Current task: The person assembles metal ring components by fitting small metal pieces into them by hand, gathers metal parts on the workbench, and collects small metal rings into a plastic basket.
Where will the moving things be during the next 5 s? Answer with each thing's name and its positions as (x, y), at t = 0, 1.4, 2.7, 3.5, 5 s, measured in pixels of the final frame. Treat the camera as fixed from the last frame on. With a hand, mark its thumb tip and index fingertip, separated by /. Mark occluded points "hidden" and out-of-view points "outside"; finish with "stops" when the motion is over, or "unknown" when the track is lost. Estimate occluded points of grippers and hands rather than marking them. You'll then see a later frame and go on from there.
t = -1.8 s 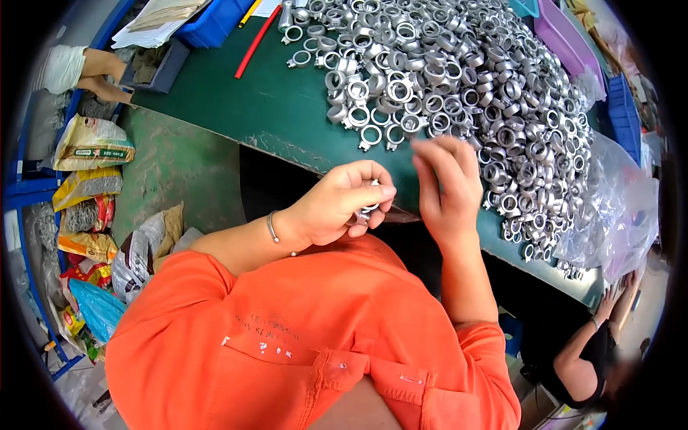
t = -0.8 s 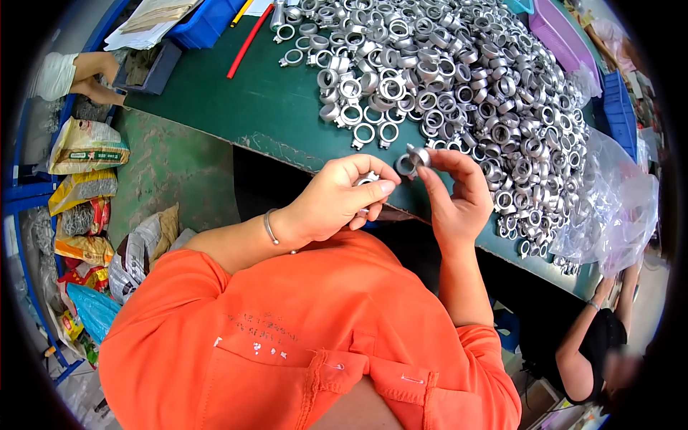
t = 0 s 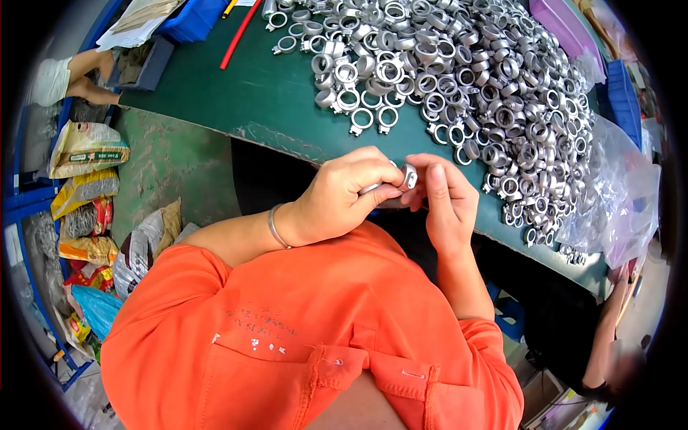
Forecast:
small silver metal parts: (371, 189) (346, 199) hidden hidden hidden
thick silver metal ring: (409, 177) (396, 166) (394, 178) hidden hidden
left hand: (392, 187)/(394, 183) (359, 177)/(370, 180) (382, 189)/(386, 175) (347, 207)/(353, 197) (330, 118)/(323, 102)
right hand: (427, 168)/(415, 156) (395, 179)/(400, 172) (402, 183)/(394, 166) (401, 231)/(398, 223) (473, 245)/(476, 218)

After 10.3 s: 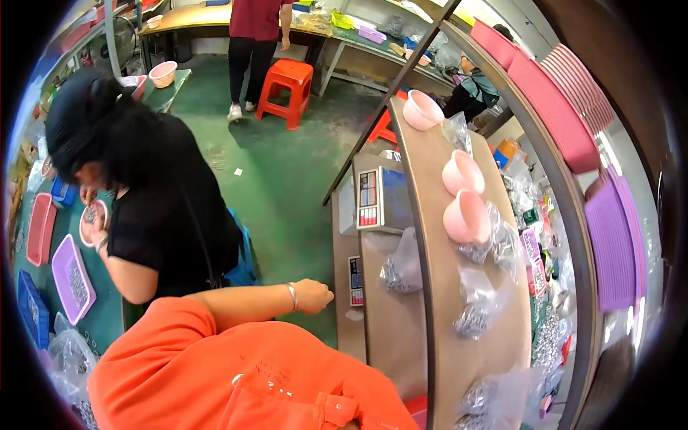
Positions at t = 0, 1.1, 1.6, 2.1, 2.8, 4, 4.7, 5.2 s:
left hand: (317, 307)/(317, 302) (267, 127)/(264, 129) (289, 89)/(287, 92) (315, 75)/(315, 76) (371, 56)/(370, 56) (392, 53)/(393, 52) (391, 46)/(390, 46) (392, 55)/(392, 53)
right hand: (371, 376)/(371, 375) (407, 188)/(406, 192) (416, 154)/(413, 157) (378, 115)/(375, 116) (424, 67)/(422, 71) (419, 63)/(418, 67) stops

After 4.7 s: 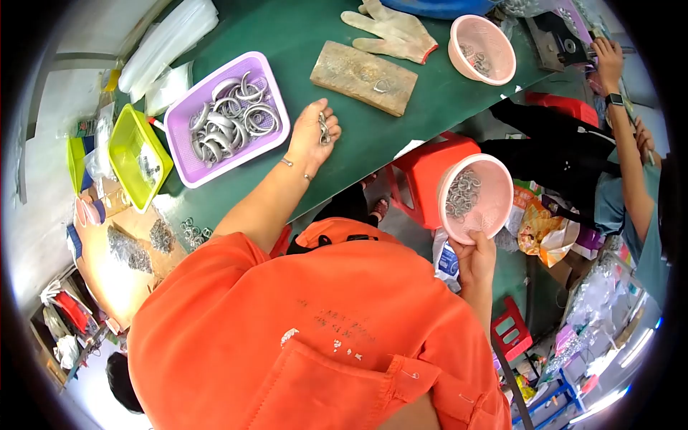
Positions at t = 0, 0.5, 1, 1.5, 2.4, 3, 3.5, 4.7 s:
round pink plastic basket: (475, 199) (481, 205) (507, 288) (439, 378) (367, 417) outside outside outside
handful of small metal rings: (324, 128) (330, 131) (336, 134) (336, 134) hidden hidden hidden hidden
batch of thin metal rings: (462, 193) (471, 199) (508, 281) (438, 370) (371, 413) outside outside outside
left hand: (325, 101)/(321, 109) (359, 133)/(352, 124) (396, 163)/(406, 150) (446, 278)/(459, 274) (448, 349)/(453, 349) (367, 397)/(370, 396) (367, 391)/(367, 389) (406, 424)/(407, 422)
right hand: (474, 229)/(471, 214) (474, 238)/(474, 220) (484, 303)/(490, 288) (416, 377)/(429, 369) (354, 417)/(359, 410) outside outside outside

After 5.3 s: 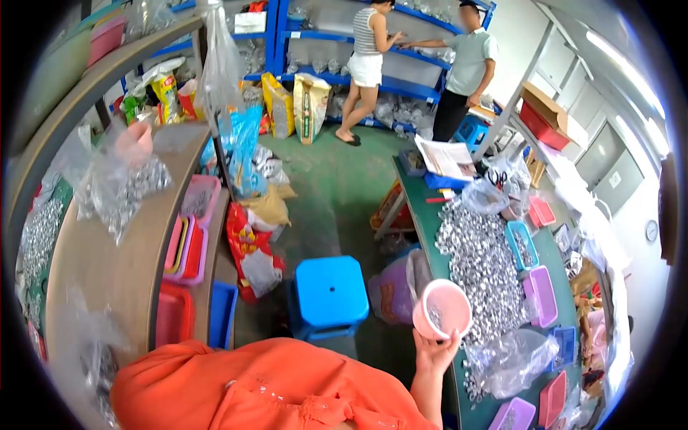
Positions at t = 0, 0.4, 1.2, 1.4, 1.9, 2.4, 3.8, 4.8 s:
round pink plastic basket: (442, 311) (466, 271) (468, 244) (461, 241) (441, 201) (441, 191) (491, 230) (489, 227)
red stick: (436, 200) (436, 200) (444, 194) (454, 191) stops
batch of thin metal rings: (434, 316) (459, 274) (460, 251) (452, 247) (442, 201) (430, 190) stops
left hand: (232, 354)/(232, 356) (284, 238)/(284, 236) (433, 202)/(431, 200) (445, 197)/(442, 196) (423, 188)/(419, 184) (434, 203)/(425, 188) (420, 210)/(420, 198) (419, 211)/(421, 204)
right hand: (459, 332)/(449, 321) (481, 278)/(472, 281) (477, 250)/(474, 257) (470, 246)/(467, 254) (439, 203)/(459, 203) (431, 201)/(453, 184) (499, 244)/(501, 245) (436, 215)/(436, 216)

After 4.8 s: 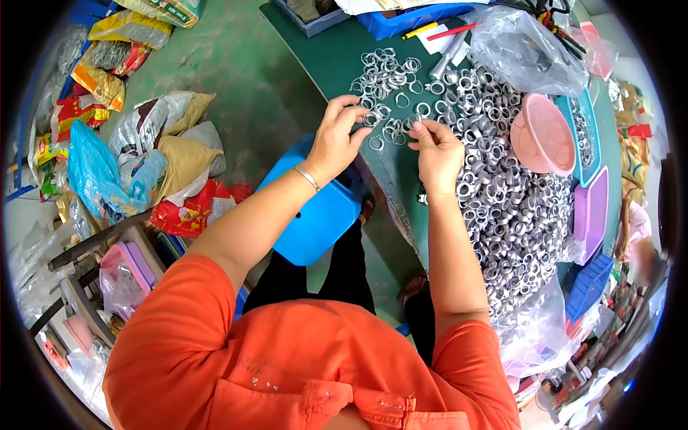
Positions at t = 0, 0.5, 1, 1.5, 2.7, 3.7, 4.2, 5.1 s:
round pink plastic basket: (543, 135) (543, 135) (543, 135) (543, 135) (543, 135) (543, 135) (543, 135) (532, 147)
thin silver metal ring: hidden (391, 125) (399, 105) (89, 102) hidden hidden hidden hidden
left hand: (368, 130)/(368, 113) (382, 134)/(380, 111) (381, 102)/(392, 102) (91, 134)/(88, 131) unknown
right hand: (414, 125)/(415, 123) (400, 126)/(402, 124) (407, 123)/(403, 111) (253, 197)/(213, 105) unknown

